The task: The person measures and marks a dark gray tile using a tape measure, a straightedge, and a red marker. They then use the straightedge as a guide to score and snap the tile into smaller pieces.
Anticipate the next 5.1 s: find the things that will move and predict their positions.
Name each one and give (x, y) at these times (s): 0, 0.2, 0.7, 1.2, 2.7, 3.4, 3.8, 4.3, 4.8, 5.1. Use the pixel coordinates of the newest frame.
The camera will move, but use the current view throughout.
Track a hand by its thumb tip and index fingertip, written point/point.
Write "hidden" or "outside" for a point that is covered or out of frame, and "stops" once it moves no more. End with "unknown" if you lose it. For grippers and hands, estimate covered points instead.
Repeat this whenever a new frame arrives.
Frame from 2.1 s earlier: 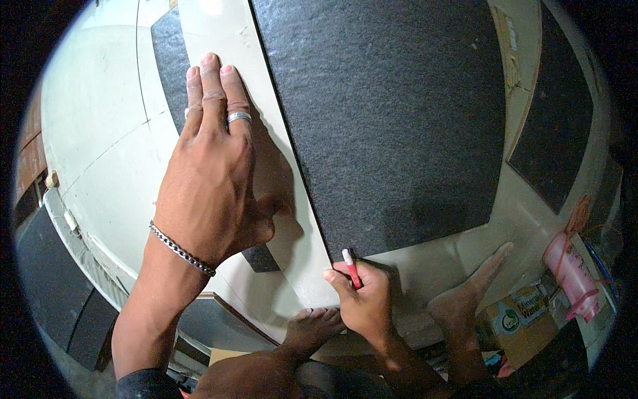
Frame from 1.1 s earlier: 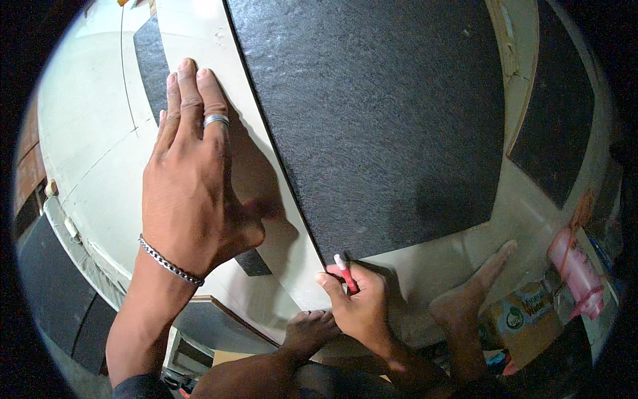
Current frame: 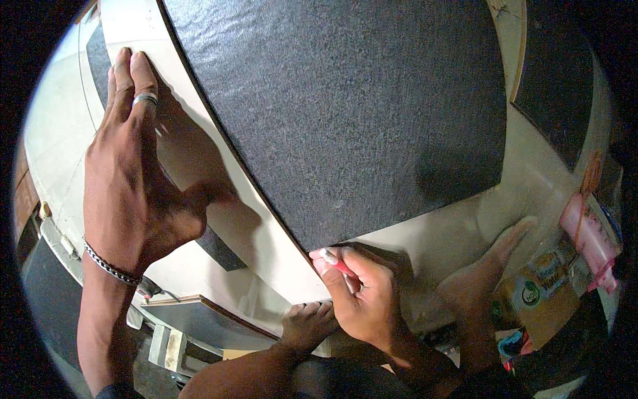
long beige tile strip (straightedge): (174, 115) (180, 122) (179, 120) (180, 120) (182, 140) (182, 108) (64, 118) (246, 364) (293, 152) (293, 75)
red marker with white end: (339, 264) (333, 268) (332, 270) (333, 271) (332, 285) (318, 276) (435, 357) (615, 249) hidden hidden
left hand: (181, 176)/(148, 52) (181, 173)/(145, 57) (183, 171)/(140, 54) (180, 166)/(144, 47) (260, 282)/(244, 280) (240, 185)/(188, 175) (79, 351)/(121, 156) (88, 303)/(102, 267) (304, 294)/(300, 297) (357, 241)/(349, 250)
right hand: (320, 266)/(318, 260) (308, 273)/(313, 260) (302, 269)/(311, 260) (303, 268)/(311, 256) (305, 288)/(307, 273) (289, 296)/(306, 282) (364, 364)/(399, 343) unknown

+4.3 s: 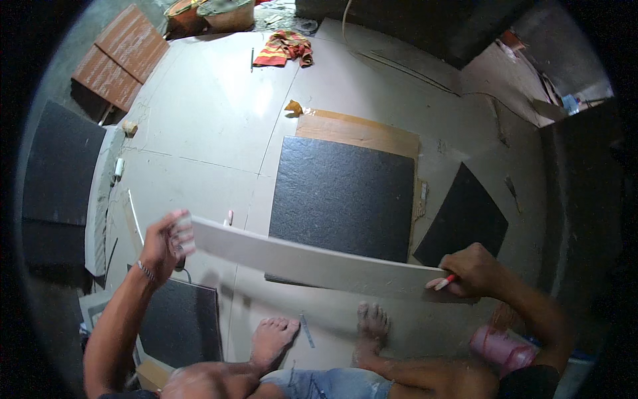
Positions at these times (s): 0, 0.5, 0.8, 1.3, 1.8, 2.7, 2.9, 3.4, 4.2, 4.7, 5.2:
long beige tile strip (straightedge): (314, 267) (333, 240) (338, 219) (353, 213) (346, 219) (355, 220) (352, 215) (347, 211) (346, 208) (344, 217) (347, 218)
red marker with white end: (448, 280) (368, 134) (332, 120) (372, 110) (389, 105) (383, 111) (378, 111) (372, 119) (369, 117) stops
left hand: (177, 215)/(185, 215) (280, 323)/(274, 325) (322, 307)/(314, 313) (323, 307)/(314, 316) (324, 295)/(316, 302) (334, 296)/(325, 305) (334, 296)/(325, 303) (333, 298)/(323, 304) (331, 297)/(320, 305) (339, 293)/(308, 299) (343, 293)/(314, 287)
right hand: (437, 285)/(449, 272) (364, 161)/(374, 136) (338, 147)/(339, 121) (354, 124)/(361, 107) (371, 120)/(376, 120) (374, 123)/(376, 126) (368, 126)/(372, 128) (359, 134)/(367, 131) (356, 131)/(368, 130) (349, 131)/(368, 126) (350, 129)/(369, 125)

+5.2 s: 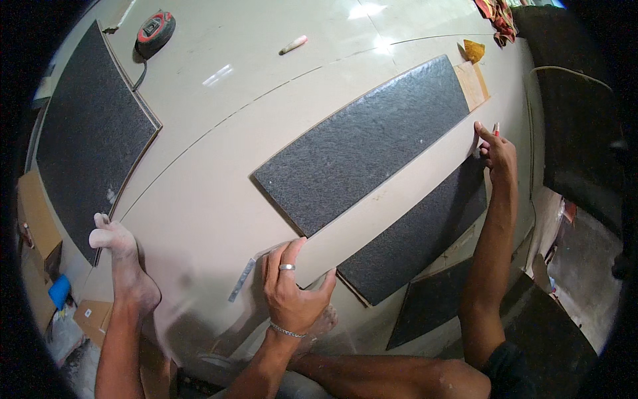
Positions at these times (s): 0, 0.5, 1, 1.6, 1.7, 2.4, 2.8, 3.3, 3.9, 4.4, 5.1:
long beige tile strip (straightedge): (404, 193) (404, 192) (400, 193) (405, 185) (406, 184) (404, 189) (409, 180) stops
red marker with white end: (495, 133) (495, 133) (495, 133) (493, 134) (493, 134) (478, 130) (334, 191) (313, 205) (321, 197) (452, 109) (447, 116)
left hand: (327, 269)/(303, 237) (325, 269)/(301, 237) (376, 283)/(356, 232) (393, 243)/(401, 199) (391, 242)/(401, 199) (401, 244)/(407, 195) (394, 246)/(391, 217) (399, 242)/(397, 216) (398, 243)/(391, 228) (393, 246)/(402, 194) (394, 245)/(403, 194)
right hand: (477, 123)/(485, 139) (476, 123)/(483, 139) (475, 123)/(482, 140) (471, 125)/(480, 140) (472, 125)/(480, 140) (491, 124)/(467, 135) (331, 218)/(329, 200) (318, 226)/(314, 212) (328, 216)/(327, 203) (445, 123)/(448, 119) (435, 133)/(438, 122)

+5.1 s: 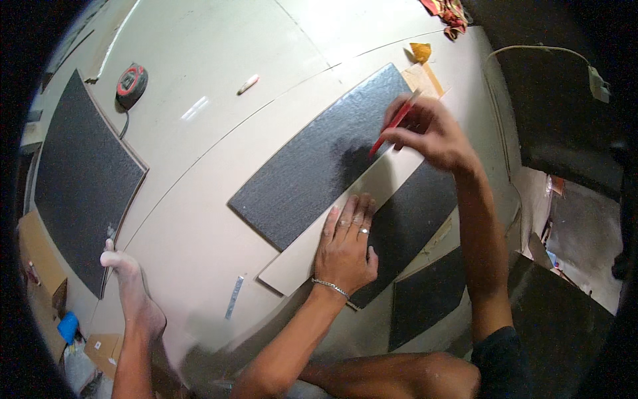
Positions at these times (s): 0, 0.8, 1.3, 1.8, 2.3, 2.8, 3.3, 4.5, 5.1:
red marker with white end: (395, 122) (281, 222) (459, 95) (450, 121) (448, 123) (449, 123) (451, 119) (443, 119) (448, 122)
left hand: (370, 249)/(370, 201) (369, 260)/(365, 228) (369, 251)/(368, 201) (370, 251)/(372, 201) (371, 250)/(373, 203) (306, 279)/(278, 248) (310, 285)/(286, 258) (302, 283)/(281, 255) (302, 284)/(279, 255)
right hand: (384, 140)/(388, 128) (289, 240)/(288, 228) (444, 103)/(439, 100) (422, 110)/(463, 117) (428, 117)/(460, 118) (430, 120)/(458, 117) (432, 115)/(460, 113) (427, 117)/(457, 117) (429, 123)/(454, 117)

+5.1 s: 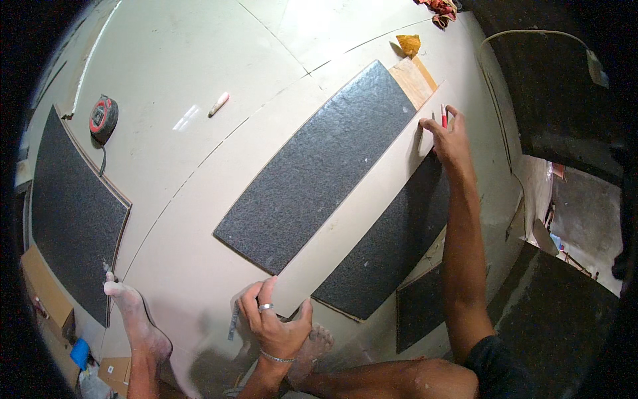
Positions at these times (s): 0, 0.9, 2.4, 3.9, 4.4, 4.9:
long beige tile strip (straightedge): (363, 206) (369, 206) (372, 199) (366, 201) (369, 197) (373, 196)
red marker with white end: (444, 118) (443, 118) (444, 118) (445, 119) (472, 126) (432, 88)
left hand: (300, 302)/(273, 278) (303, 298)/(275, 276) (385, 233)/(391, 203) (381, 230)/(388, 197) stops
right hand: (423, 120)/(450, 112) (426, 116)/(451, 105) (428, 118)/(454, 106) (428, 118)/(453, 107) (469, 114)/(465, 109) (419, 89)/(432, 84)

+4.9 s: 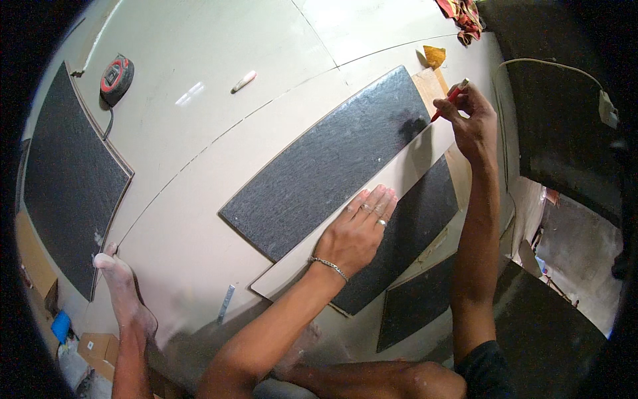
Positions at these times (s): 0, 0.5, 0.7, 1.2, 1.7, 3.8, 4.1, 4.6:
red marker with white end: (450, 101) (441, 109) (413, 130) (276, 228) (248, 259) (347, 170) (438, 98) (287, 238)
right hand: (437, 100)/(449, 97) (436, 110)/(439, 104) (414, 134)/(409, 121) (297, 231)/(286, 213) (269, 263)/(250, 245) (337, 195)/(346, 183) (426, 104)/(433, 98) (288, 255)/(291, 237)

